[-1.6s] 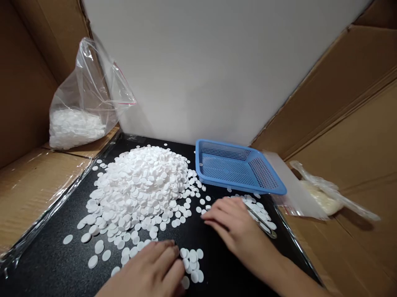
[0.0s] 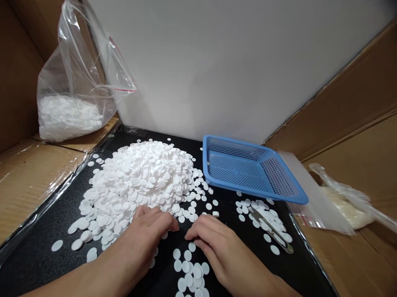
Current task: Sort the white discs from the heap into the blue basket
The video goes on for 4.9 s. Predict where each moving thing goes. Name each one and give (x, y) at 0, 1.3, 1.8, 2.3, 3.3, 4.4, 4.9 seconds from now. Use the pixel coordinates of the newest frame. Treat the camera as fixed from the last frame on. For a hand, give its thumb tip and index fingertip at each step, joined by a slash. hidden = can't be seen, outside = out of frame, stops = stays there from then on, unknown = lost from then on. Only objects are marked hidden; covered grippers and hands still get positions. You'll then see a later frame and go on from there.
left hand: (154, 236)/(174, 236) (187, 249)/(177, 255) (181, 257)/(191, 258) outside/(210, 290) (179, 234)/(191, 238) (157, 210)/(162, 209) (157, 213)/(162, 214)
right hand: (203, 237)/(189, 246) (183, 247)/(191, 250) (244, 214)/(250, 224) (199, 220)/(193, 225) (214, 254)/(209, 255) (232, 210)/(225, 218) (210, 241)/(193, 234)

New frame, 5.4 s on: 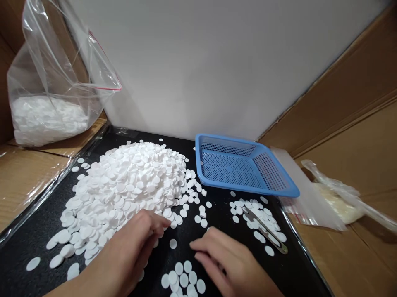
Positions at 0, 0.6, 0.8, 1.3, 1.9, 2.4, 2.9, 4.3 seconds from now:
white disc: (173, 244) (182, 253) (187, 265) hidden hidden hidden hidden hidden
left hand: (151, 233)/(160, 237) (173, 243)/(164, 247) (180, 254)/(161, 261) outside/(208, 271) (175, 266)/(183, 258) (168, 257)/(179, 263) (166, 255)/(179, 268) (164, 253)/(180, 263)
right hand: (202, 251)/(190, 253) (192, 255)/(187, 252) (188, 261)/(190, 269) (260, 214)/(263, 226) (207, 230)/(204, 239) (198, 240)/(196, 252) (205, 229)/(203, 235) (206, 256)/(207, 270)

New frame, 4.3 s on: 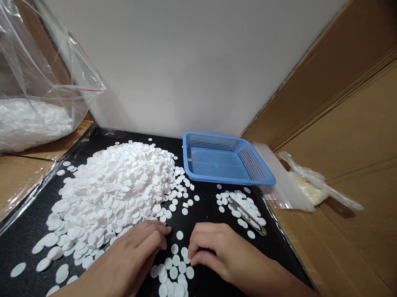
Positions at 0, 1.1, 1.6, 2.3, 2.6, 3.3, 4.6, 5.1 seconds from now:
white disc: hidden (184, 213) (168, 258) (164, 254) (165, 264) (164, 253) hidden hidden
right hand: (194, 246)/(194, 258) (187, 214)/(183, 218) (172, 257)/(172, 266) (179, 259)/(183, 268) (185, 262)/(184, 271) (170, 265)/(172, 258) (191, 255)/(181, 263) (179, 211)/(173, 217)

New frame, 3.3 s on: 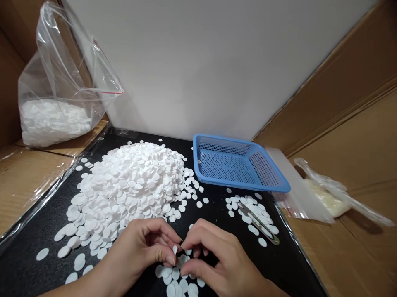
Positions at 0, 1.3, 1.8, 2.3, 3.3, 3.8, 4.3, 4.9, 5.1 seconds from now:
metal tweezers: (258, 223) (258, 223) (258, 223) (258, 223) (258, 223) (258, 223) (258, 223) (250, 210) (268, 204)
white disc: hidden hidden hidden hidden hidden hidden (177, 245) (212, 232) (231, 217)
left hand: (182, 258)/(181, 251) (175, 276)/(194, 275) unknown
right hand: (180, 261)/(182, 256) (200, 255)/(191, 261) (189, 210)/(182, 216) (188, 211)/(184, 222) (199, 228)/(191, 233) (195, 241)/(187, 241) (186, 237)/(185, 244) (248, 213)/(249, 209) (261, 202)/(262, 212)

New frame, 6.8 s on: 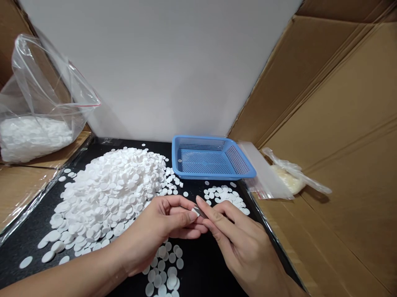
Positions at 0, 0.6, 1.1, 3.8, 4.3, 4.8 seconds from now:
metal tweezers: (201, 212) (201, 212) (204, 214) hidden (237, 218) (237, 218)

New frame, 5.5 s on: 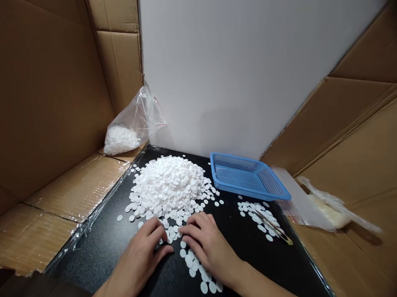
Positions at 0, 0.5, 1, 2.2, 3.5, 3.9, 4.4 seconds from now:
left hand: (170, 242)/(167, 246) (170, 239)/(172, 241) (170, 249)/(176, 253) (163, 251)/(173, 250) (166, 244)/(167, 252) (165, 241)/(167, 249) (155, 249)/(163, 249)
right hand: (184, 236)/(177, 233) (187, 229)/(188, 235) (179, 228)/(180, 235) (184, 237)/(182, 239) (190, 229)/(186, 233) (192, 236)/(189, 239) (182, 240)/(179, 243)

